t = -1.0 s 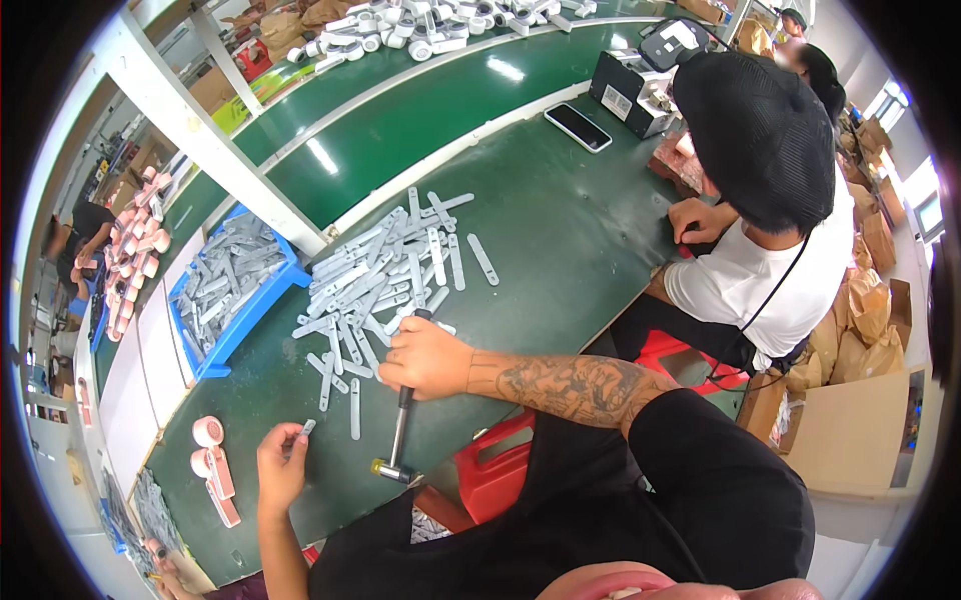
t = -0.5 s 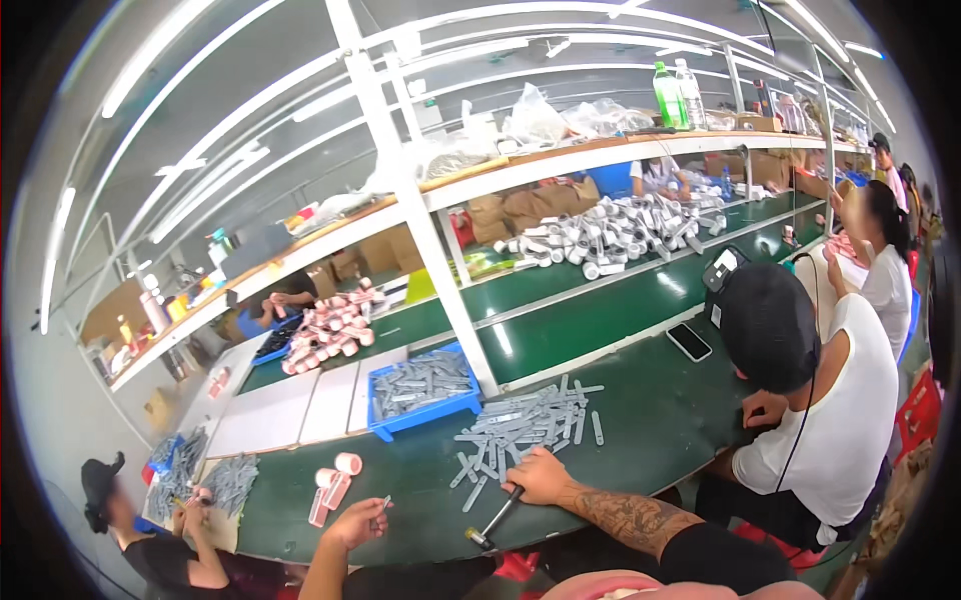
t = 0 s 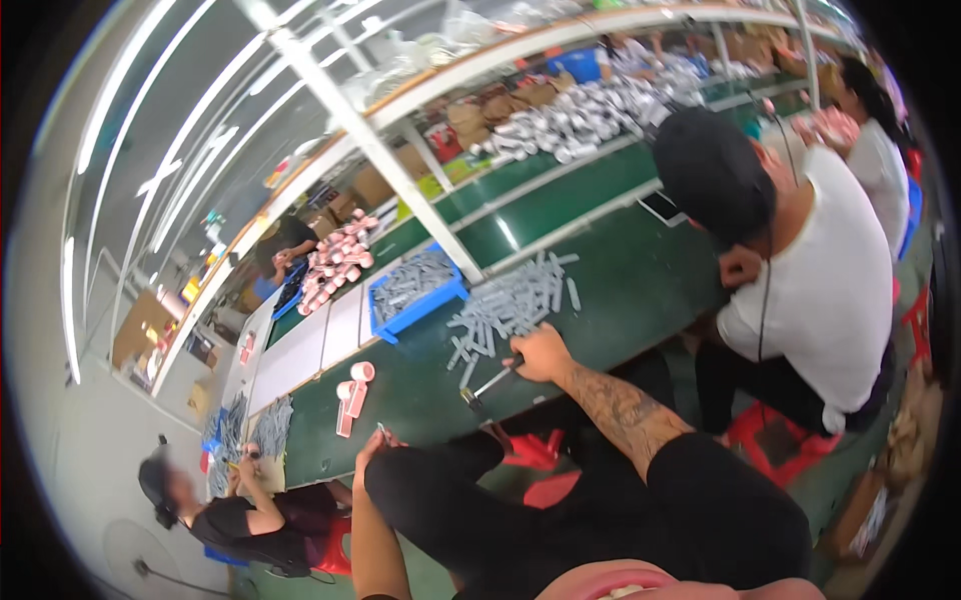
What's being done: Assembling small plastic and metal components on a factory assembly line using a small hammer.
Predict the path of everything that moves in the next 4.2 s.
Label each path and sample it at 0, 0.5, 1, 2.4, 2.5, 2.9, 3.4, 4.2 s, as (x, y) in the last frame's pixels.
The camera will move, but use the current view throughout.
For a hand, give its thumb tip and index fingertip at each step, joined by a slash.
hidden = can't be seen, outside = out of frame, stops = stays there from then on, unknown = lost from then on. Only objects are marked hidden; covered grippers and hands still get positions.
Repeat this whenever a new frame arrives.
small hammer with yellow-tipped head: (493, 381) (502, 386) (539, 371) (529, 380) (530, 380) (621, 243) (593, 236) (565, 311)
small grey strip component: (383, 430) (387, 448) hidden (485, 362) (486, 365) (481, 371) (477, 376) (479, 386)
left hand: (380, 435)/(387, 438) (381, 446)/(389, 452) (422, 405)/(421, 418) (480, 359)/(481, 370) (482, 362)/(482, 373) (477, 368)/(473, 379) (474, 371)/(472, 382) (478, 388)/(478, 386)
right hand: (503, 364)/(518, 354) (512, 365)/(524, 351) (538, 348)/(550, 333) (549, 363)/(564, 358) (549, 361)/(565, 357) (594, 243)/(606, 269) (591, 249)/(599, 266) (573, 290)/(592, 300)

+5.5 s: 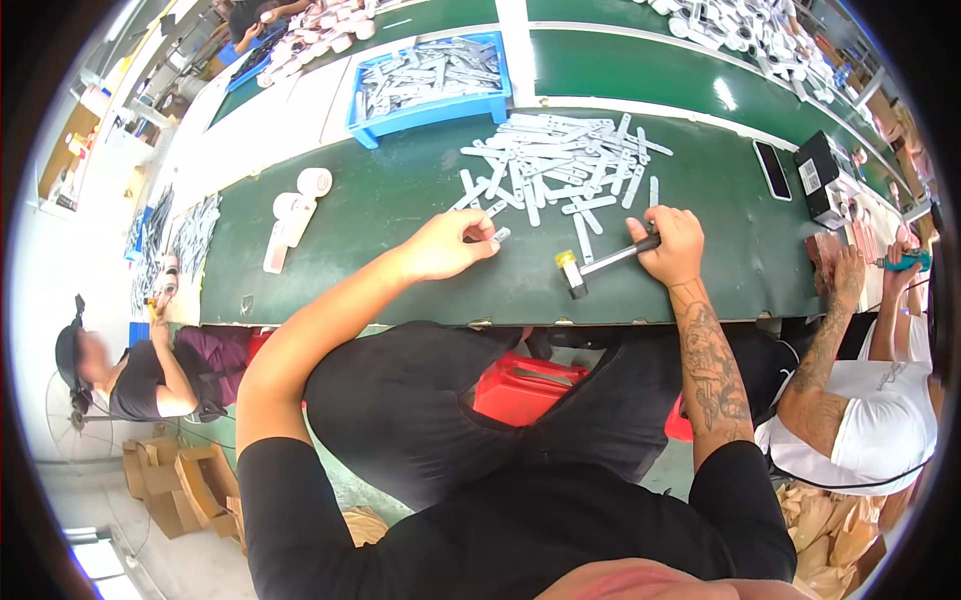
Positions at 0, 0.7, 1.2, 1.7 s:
small hammer with yellow-tipped head: (610, 259) (586, 238) (571, 231) (566, 231)
small grey strip component: (494, 237) (484, 209) (462, 219) (463, 215)
left hand: (494, 249)/(487, 245) (484, 209)/(479, 209) (475, 206)/(471, 206) (471, 212)/(466, 211)
right hand: (631, 219)/(650, 224) (611, 215)/(633, 216) (599, 218)/(619, 220) (600, 219)/(617, 225)

